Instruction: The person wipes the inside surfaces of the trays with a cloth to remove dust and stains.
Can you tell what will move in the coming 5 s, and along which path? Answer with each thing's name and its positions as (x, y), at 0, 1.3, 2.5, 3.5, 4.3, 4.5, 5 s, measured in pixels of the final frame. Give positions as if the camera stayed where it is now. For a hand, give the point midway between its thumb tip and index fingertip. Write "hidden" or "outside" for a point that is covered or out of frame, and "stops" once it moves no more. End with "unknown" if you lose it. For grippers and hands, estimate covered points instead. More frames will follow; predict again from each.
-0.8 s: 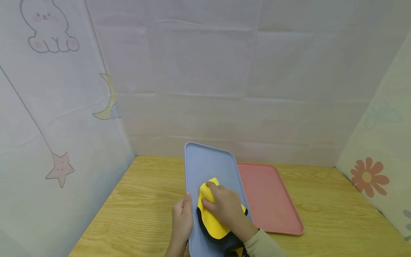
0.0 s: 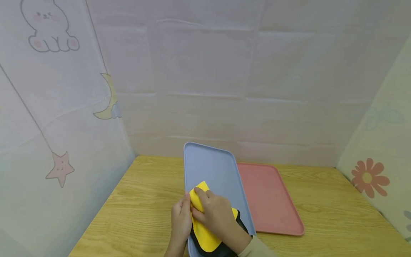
blue plastic tray: (215, 197) (211, 197) (208, 196) (209, 194) (205, 190) stops
yellow and black cloth: (212, 221) (233, 220) (231, 223) (213, 232) (214, 231) (220, 230) (237, 227)
left hand: (196, 199) (192, 200) (190, 201) (186, 202) (183, 202) stops
right hand: (196, 201) (219, 199) (219, 204) (193, 221) (198, 221) (205, 218) (224, 209)

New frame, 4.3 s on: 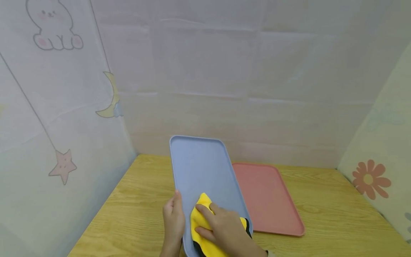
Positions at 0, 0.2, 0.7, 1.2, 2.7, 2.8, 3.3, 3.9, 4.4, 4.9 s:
blue plastic tray: (206, 189) (206, 189) (204, 187) (203, 188) (202, 195) (202, 196) (203, 199) (206, 199) (210, 198) (216, 196)
yellow and black cloth: (215, 230) (221, 228) (238, 226) (246, 226) (264, 221) (265, 221) (280, 223) (295, 226) (307, 228) (311, 229)
left hand: (184, 200) (186, 197) (185, 198) (185, 198) (183, 200) (183, 199) (185, 200) (189, 198) (193, 197) (199, 194)
right hand: (199, 220) (206, 217) (225, 209) (233, 206) (260, 189) (264, 189) (288, 191) (307, 193) (324, 196) (329, 197)

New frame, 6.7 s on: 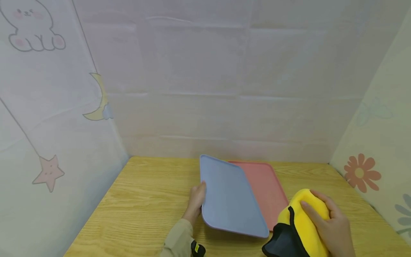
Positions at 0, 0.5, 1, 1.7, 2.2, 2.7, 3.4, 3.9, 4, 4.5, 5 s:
blue plastic tray: (229, 195) (234, 194) (238, 192) (240, 190) (241, 188) (245, 188) (253, 187) (256, 187) (256, 188) (256, 190) (256, 192)
yellow and black cloth: (299, 228) (298, 229) (298, 230) (296, 231) (295, 229) (295, 228) (290, 229) (287, 229) (287, 229) (286, 230) (281, 231)
left hand: (211, 188) (216, 193) (220, 195) (221, 196) (221, 192) (227, 192) (237, 187) (240, 187) (239, 188) (233, 191) (233, 195)
right hand: (313, 198) (311, 198) (312, 199) (309, 200) (310, 198) (310, 197) (305, 199) (301, 199) (300, 199) (298, 199) (292, 200)

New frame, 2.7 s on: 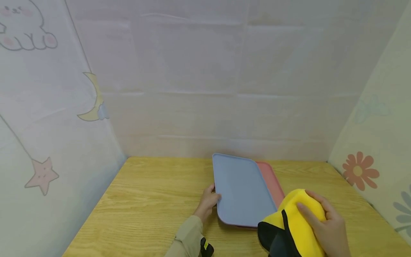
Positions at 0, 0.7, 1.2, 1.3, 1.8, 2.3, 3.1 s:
blue plastic tray: (243, 188) (252, 187) (255, 187) (254, 188) (254, 190) (255, 192) (257, 193)
yellow and black cloth: (293, 228) (289, 230) (286, 230) (286, 230) (285, 231) (280, 232) (239, 232)
left hand: (225, 192) (235, 187) (238, 187) (237, 188) (231, 191) (231, 195) (201, 187)
right hand: (309, 198) (304, 199) (300, 199) (299, 199) (297, 200) (291, 200) (232, 204)

